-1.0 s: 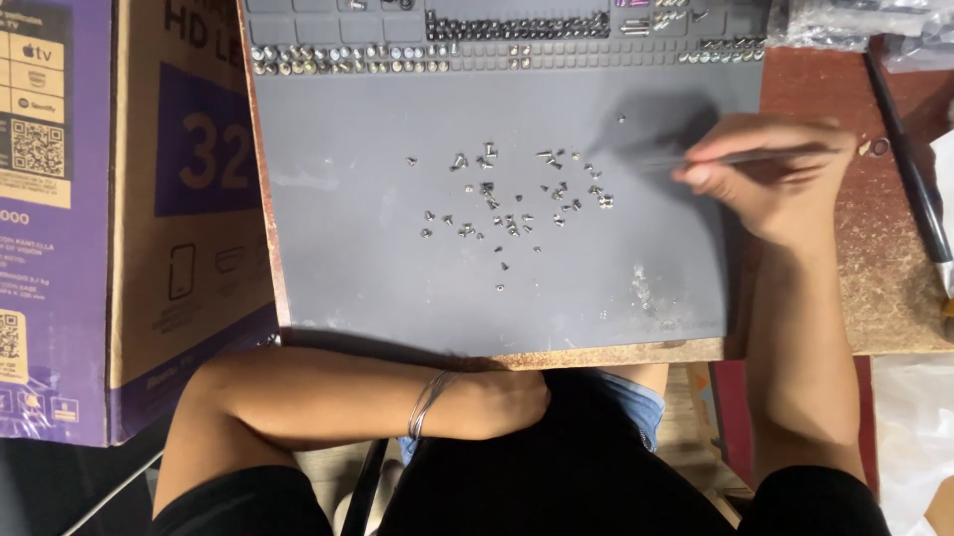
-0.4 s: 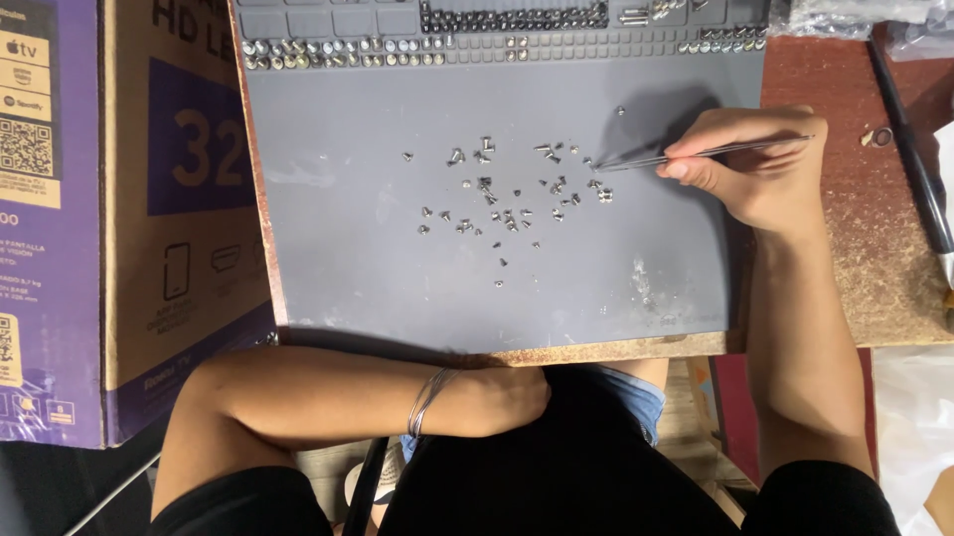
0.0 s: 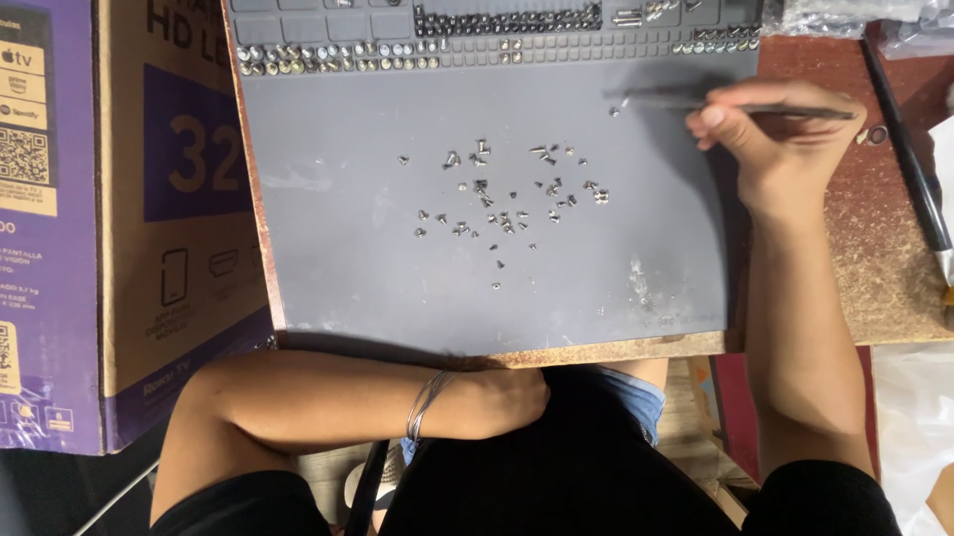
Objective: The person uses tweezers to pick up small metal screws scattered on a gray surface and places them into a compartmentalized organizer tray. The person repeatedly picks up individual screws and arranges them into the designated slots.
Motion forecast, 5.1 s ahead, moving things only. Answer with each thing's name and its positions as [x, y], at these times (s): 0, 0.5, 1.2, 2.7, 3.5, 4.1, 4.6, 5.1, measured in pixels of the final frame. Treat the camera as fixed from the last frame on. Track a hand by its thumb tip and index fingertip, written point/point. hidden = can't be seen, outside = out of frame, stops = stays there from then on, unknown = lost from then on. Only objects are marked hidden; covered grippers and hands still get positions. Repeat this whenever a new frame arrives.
metal tweezers: [741, 107] [772, 54] [766, 49] [712, 160] [719, 159] [729, 162] [730, 162] [778, 50]
small silver screw: [625, 101] [672, 18] [668, 16] hidden hidden hidden hidden hidden
small silver screw: [604, 194] [604, 194] [604, 194] [604, 194] [610, 196] [617, 198] [618, 193] [678, 20]
left hand: [508, 388]/[491, 404] [513, 386]/[497, 404] [507, 381]/[493, 404] [517, 392]/[508, 402] [513, 392]/[498, 409] [510, 391]/[495, 409] [522, 395]/[509, 411] [523, 391]/[510, 406]
right hand: [697, 105]/[708, 99] [745, 40]/[751, 39] [739, 33]/[745, 30] [669, 182]/[681, 170] [675, 179]/[690, 168] [688, 181]/[699, 165] [693, 184]/[699, 164] [749, 33]/[753, 40]

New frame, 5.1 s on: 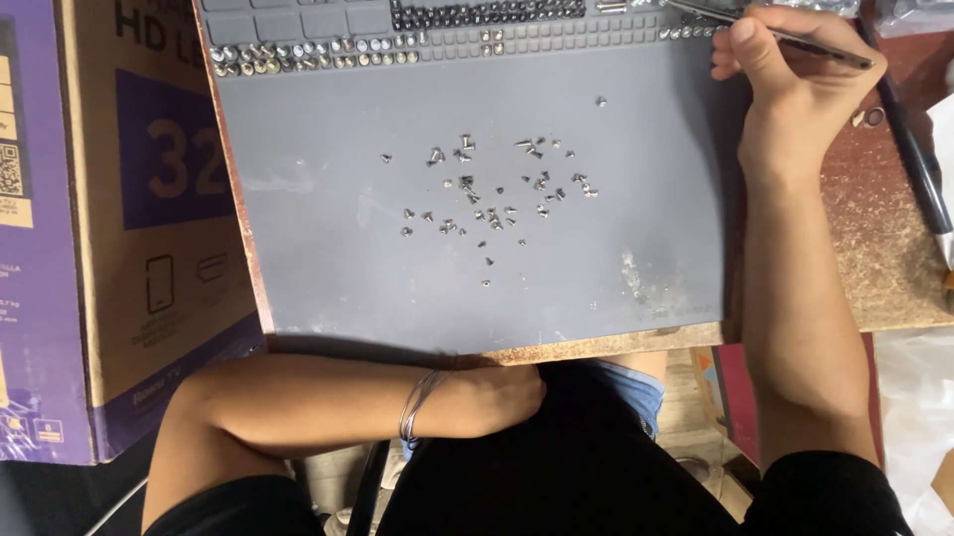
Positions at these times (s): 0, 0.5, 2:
metal tweezers: [768, 31] [762, 29] [643, 139]
right hand: [737, 14]/[743, 22] [730, 11]/[737, 13] [599, 146]/[614, 133]

